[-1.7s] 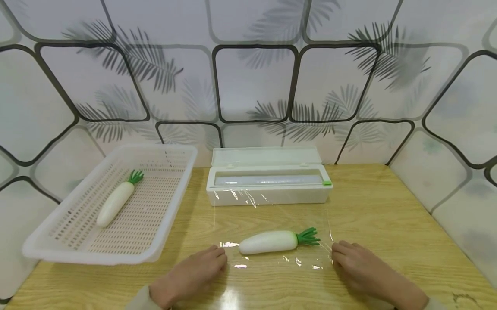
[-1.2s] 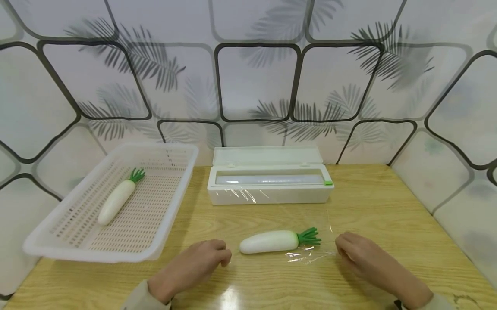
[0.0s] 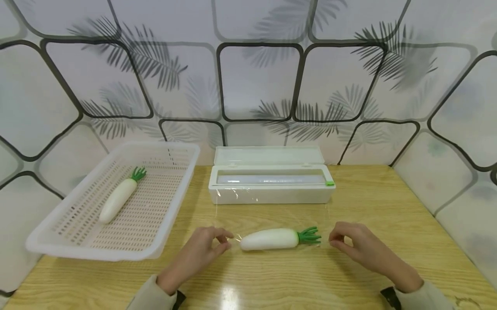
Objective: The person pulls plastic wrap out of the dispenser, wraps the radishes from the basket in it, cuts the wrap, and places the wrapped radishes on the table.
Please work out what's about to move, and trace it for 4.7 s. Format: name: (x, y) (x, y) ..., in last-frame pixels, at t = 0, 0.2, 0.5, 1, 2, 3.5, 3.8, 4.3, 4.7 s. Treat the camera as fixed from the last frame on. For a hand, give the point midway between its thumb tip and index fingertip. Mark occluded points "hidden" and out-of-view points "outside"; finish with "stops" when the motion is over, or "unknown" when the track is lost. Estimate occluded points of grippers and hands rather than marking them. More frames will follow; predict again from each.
left hand: (232, 241) (232, 243) (230, 240) (231, 235) (230, 230) (233, 229) (245, 245) (249, 258) (250, 247)
right hand: (328, 243) (329, 239) (328, 232) (325, 227) (321, 223) (327, 220) (317, 244) (310, 255) (308, 242)

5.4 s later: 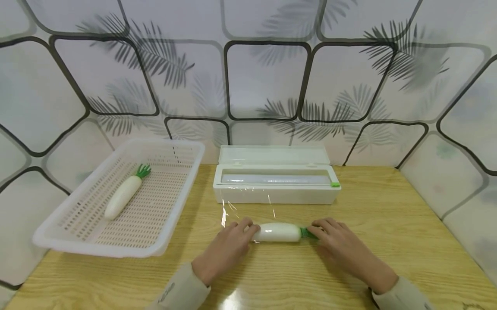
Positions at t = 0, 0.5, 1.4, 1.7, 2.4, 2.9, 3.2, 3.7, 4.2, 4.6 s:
white radish with green leaves: (280, 232) (280, 229) (279, 223) (278, 220) (277, 213) (277, 208) (276, 208) (280, 208) stops
sheet of clear plastic wrap: (277, 220) (277, 217) (277, 212) (277, 210) (276, 206) (274, 203) (273, 204) (279, 202) stops
left hand: (254, 235) (251, 229) (251, 219) (251, 219) (248, 210) (246, 207) (246, 206) (252, 208) (274, 200) (296, 194)
right hand: (311, 237) (311, 232) (310, 220) (311, 218) (308, 214) (308, 208) (306, 208) (321, 203) (329, 185) (328, 180)

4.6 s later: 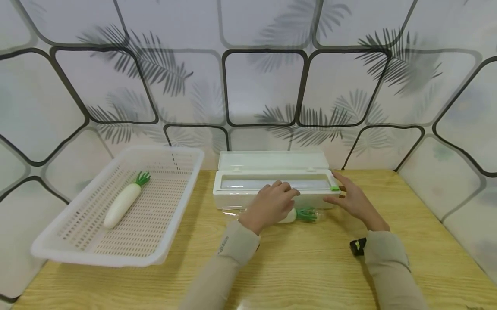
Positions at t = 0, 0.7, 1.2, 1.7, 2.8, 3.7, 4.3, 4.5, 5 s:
left hand: (296, 198) (338, 196) (338, 190) (338, 191) (337, 191) (294, 190) (232, 190) (224, 191) (218, 190)
right hand: (327, 184) (329, 187) (333, 193) (332, 193) (330, 191) (326, 187) stops

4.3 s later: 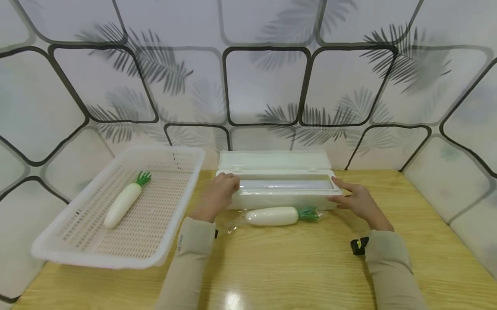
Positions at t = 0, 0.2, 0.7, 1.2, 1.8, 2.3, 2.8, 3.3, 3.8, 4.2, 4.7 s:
left hand: (233, 190) (225, 191) (219, 191) (226, 191) (235, 191) (235, 195) (235, 195) (234, 195) (233, 195) (232, 197) (232, 207)
right hand: (330, 187) (329, 187) (331, 187) (334, 185) (329, 194) (328, 195) (330, 194) (330, 195) (332, 194) (331, 196) (334, 203)

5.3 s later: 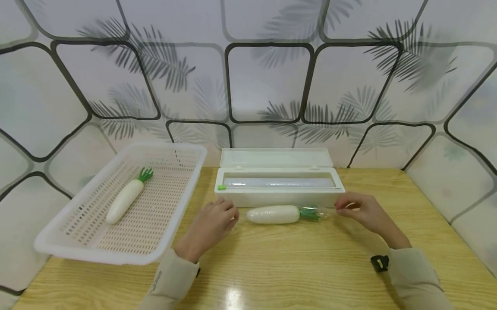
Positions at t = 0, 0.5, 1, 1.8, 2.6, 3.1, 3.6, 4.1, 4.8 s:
white radish with green leaves: (281, 214) (281, 216) (280, 212) (280, 211) (281, 217) (283, 217) (286, 222) (285, 220) (306, 221)
sheet of clear plastic wrap: (283, 214) (282, 216) (282, 212) (281, 211) (282, 217) (284, 217) (287, 222) (286, 220) (306, 221)
left hand: (236, 220) (238, 227) (239, 220) (242, 211) (241, 214) (247, 219) (250, 221) (247, 217) (278, 232)
right hand: (336, 211) (327, 220) (322, 218) (319, 213) (322, 220) (322, 216) (325, 217) (324, 217) (342, 208)

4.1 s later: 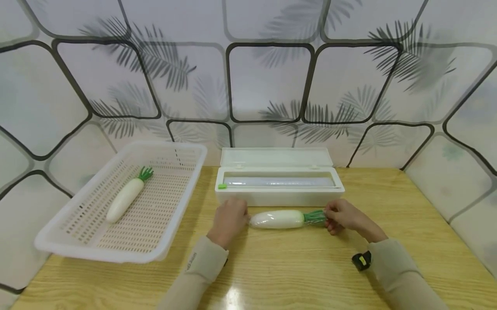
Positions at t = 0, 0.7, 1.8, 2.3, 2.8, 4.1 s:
white radish with green leaves: (285, 220) (307, 220) (365, 203) (369, 205) (363, 209) (359, 217)
sheet of clear plastic wrap: (286, 220) (307, 220) (365, 205) (369, 206) (364, 211) (360, 220)
left hand: (247, 216) (278, 231) (357, 225) (369, 231) (371, 235) (275, 199)
right hand: (323, 216) (342, 207) (373, 172) (363, 172) unknown

